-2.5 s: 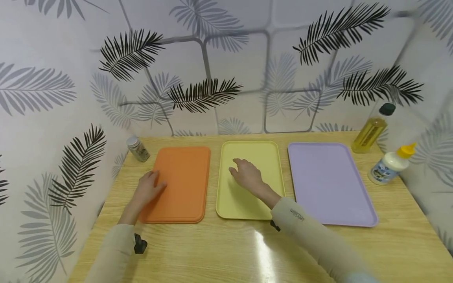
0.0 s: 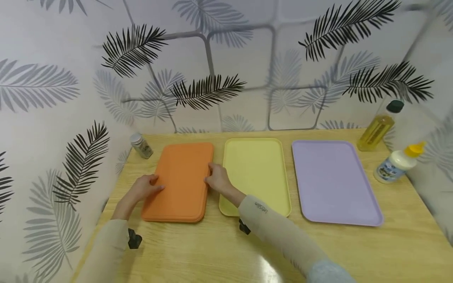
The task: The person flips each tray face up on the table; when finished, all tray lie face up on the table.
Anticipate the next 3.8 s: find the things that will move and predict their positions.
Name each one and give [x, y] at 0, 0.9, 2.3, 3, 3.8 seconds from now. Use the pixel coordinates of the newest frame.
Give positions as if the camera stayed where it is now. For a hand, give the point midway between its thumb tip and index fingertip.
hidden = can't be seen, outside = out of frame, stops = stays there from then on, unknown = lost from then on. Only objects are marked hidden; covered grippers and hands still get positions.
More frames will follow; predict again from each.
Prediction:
orange plastic tray: [180, 181] [181, 181] [181, 174] [182, 170] [184, 160]
right hand: [209, 168] [211, 165] [206, 154] [202, 146] [193, 139]

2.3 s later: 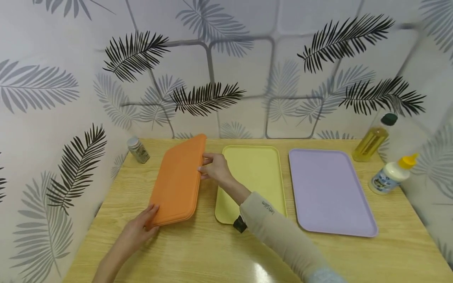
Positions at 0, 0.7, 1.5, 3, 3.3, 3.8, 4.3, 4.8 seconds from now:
orange plastic tray: [178, 179] [180, 176] [182, 165] [177, 170] [175, 171] [171, 173] [166, 173] [170, 173]
left hand: [165, 210] [169, 209] [180, 198] [163, 189] [156, 186] [144, 185] [132, 186] [135, 180]
right hand: [204, 160] [200, 152] [191, 144] [201, 177] [203, 175] [205, 177] [202, 177] [208, 173]

